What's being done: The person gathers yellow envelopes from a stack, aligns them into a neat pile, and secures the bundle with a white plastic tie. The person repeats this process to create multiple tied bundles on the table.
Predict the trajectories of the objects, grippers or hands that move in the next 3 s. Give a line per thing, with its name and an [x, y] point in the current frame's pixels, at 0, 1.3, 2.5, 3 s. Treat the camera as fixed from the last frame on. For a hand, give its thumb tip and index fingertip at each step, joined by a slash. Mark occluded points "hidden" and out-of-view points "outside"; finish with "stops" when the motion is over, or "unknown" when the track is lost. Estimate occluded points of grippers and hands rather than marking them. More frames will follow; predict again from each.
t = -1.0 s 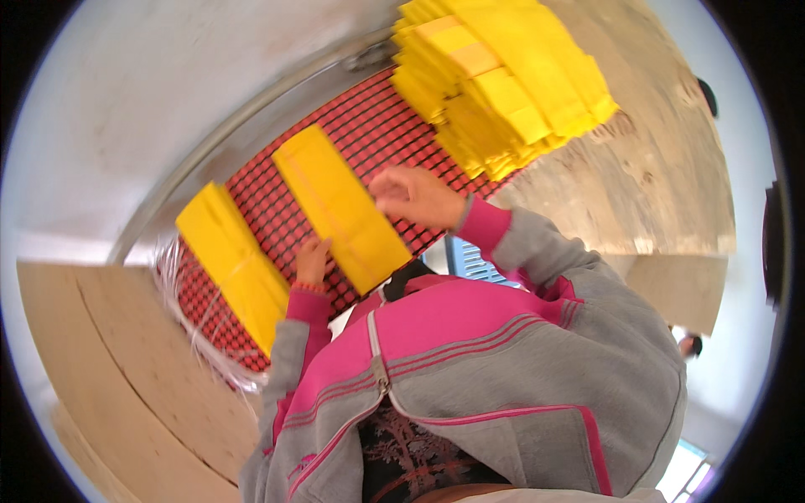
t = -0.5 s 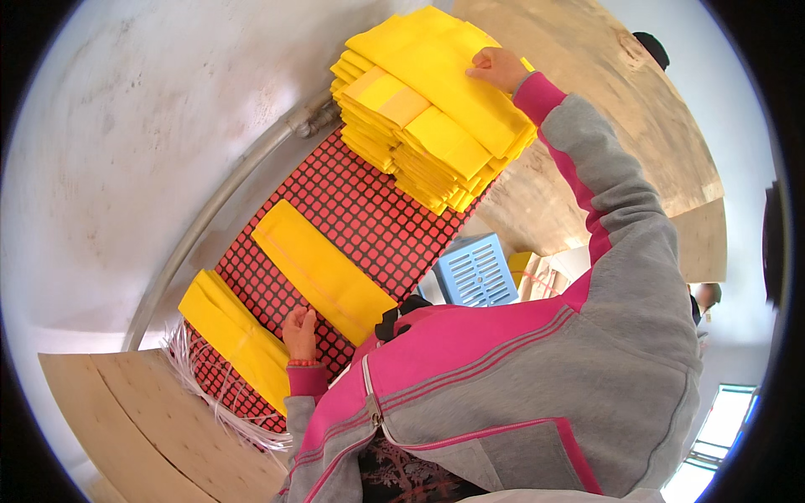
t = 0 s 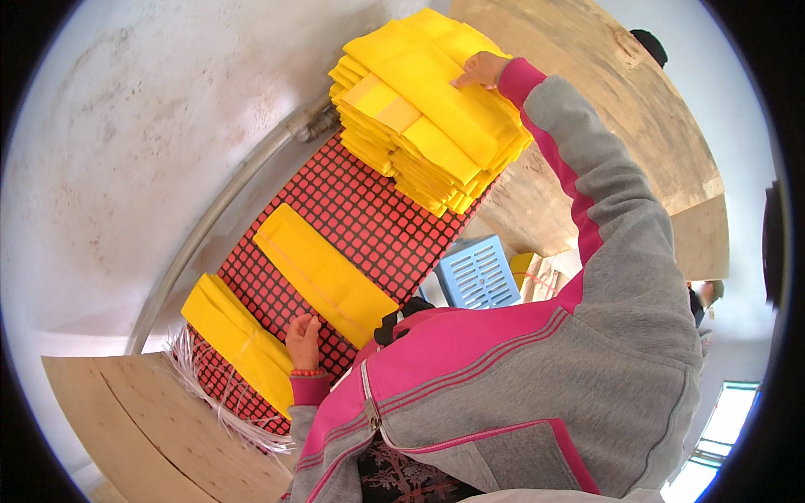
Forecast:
yellow envelope: [438, 86] [379, 169] [325, 270] [329, 270]
left hand: [314, 319]/[311, 316] [353, 218]/[369, 199] [325, 299]/[327, 292] [326, 298]/[325, 290]
right hand: [454, 87]/[476, 84] [406, 154]/[388, 140] [335, 247]/[331, 247] [343, 249]/[339, 244]

